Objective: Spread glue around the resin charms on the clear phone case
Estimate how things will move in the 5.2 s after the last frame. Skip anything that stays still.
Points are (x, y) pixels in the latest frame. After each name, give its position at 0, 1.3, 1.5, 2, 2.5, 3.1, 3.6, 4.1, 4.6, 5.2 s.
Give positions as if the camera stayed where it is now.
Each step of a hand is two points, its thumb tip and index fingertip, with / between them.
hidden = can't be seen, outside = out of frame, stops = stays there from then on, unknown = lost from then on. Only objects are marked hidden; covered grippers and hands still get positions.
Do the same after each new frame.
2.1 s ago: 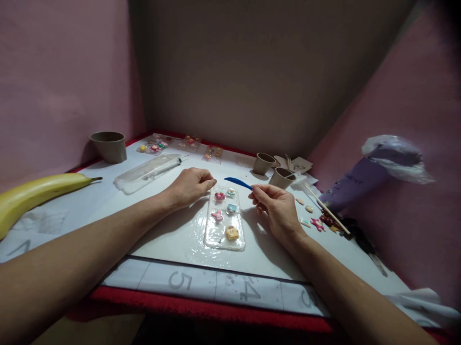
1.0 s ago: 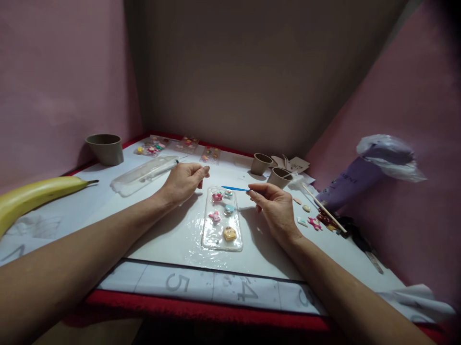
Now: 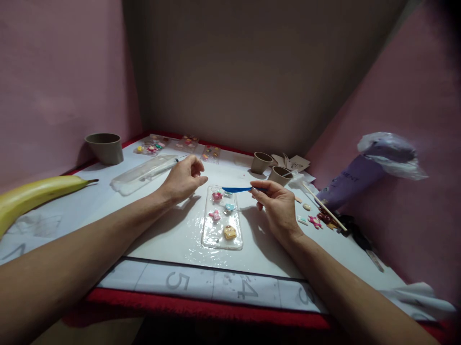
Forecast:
left hand: (208, 178)/(202, 172) (204, 180)/(208, 180) (208, 180)/(209, 181) (210, 180)/(209, 181) (211, 179)/(209, 182) (208, 161)/(209, 168) (195, 151)/(206, 159) (182, 130)/(209, 145) (185, 131)/(211, 148) (175, 126)/(205, 137)

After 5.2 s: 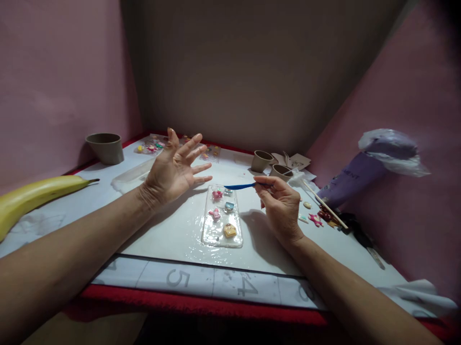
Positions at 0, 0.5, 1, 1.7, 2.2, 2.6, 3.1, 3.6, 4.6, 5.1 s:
blue plastic spatula: (241, 186) (240, 187) (241, 187) (241, 185) (241, 185) (246, 180) (252, 182) (252, 185) (251, 190) (252, 199)
left hand: (173, 125)/(204, 135) (181, 135)/(210, 147) (175, 130)/(205, 134) (185, 138)/(204, 132) (182, 136)/(180, 121) (180, 135)/(172, 138) (200, 150)/(188, 137) stops
right hand: (256, 184)/(255, 178) (256, 184)/(254, 178) (256, 184)/(254, 178) (257, 182)/(255, 177) (258, 182)/(254, 178) (262, 179)/(258, 176) (267, 179)/(261, 176) (265, 180)/(259, 179) (264, 185)/(256, 183) (268, 193)/(256, 191)

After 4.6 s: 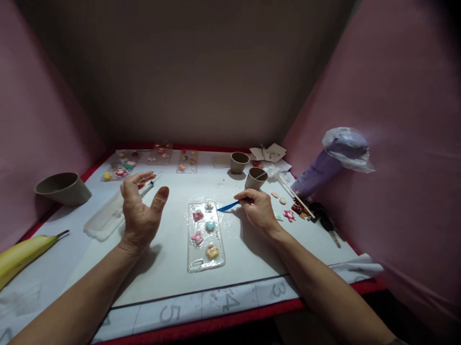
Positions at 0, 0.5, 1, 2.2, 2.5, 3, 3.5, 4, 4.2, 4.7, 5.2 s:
blue plastic spatula: (230, 206) (232, 214) (232, 223) (238, 243) (236, 227) (236, 245) (237, 229) (244, 224) (243, 233) (241, 256) (242, 221)
left hand: (168, 189)/(152, 175) (168, 188)/(152, 174) (169, 188)/(153, 174) (173, 188)/(160, 177) stops
right hand: (241, 199)/(233, 198) (246, 205)/(235, 205) (248, 213)/(236, 217) (251, 225)/(242, 231) (250, 215)/(240, 219) (257, 227)/(238, 236) (252, 218)/(242, 221) (267, 223)/(253, 224) (269, 233)/(254, 235) (266, 253)/(250, 253) (263, 223)/(249, 222)

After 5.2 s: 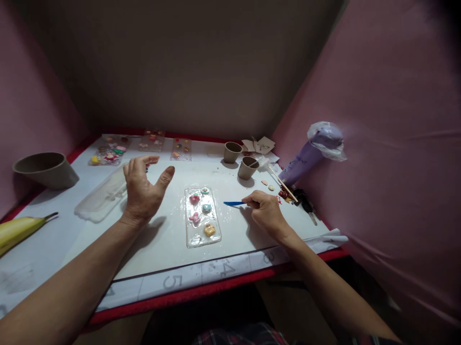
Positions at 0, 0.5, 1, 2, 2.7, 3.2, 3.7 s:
blue plastic spatula: (236, 203) (234, 221) (238, 224) (236, 234) (244, 223) (237, 242) (226, 196)
right hand: (254, 205)/(242, 204) (259, 221)/(242, 221) (258, 221)/(247, 221) (260, 235)/(245, 235) (267, 227)/(252, 225) (264, 245)/(247, 244) (243, 197)/(235, 197)

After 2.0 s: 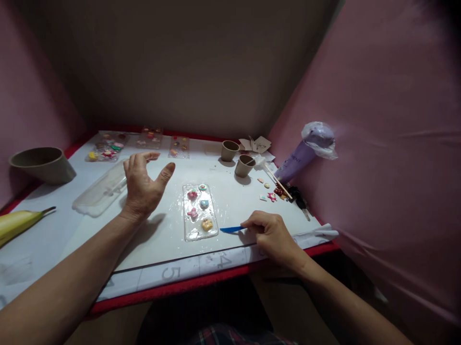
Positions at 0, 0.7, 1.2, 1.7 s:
blue plastic spatula: (233, 229) (241, 219) (233, 236) (224, 192)
right hand: (256, 229)/(241, 230) (262, 222)/(248, 220) (260, 239)/(243, 238) (240, 193)/(232, 192)

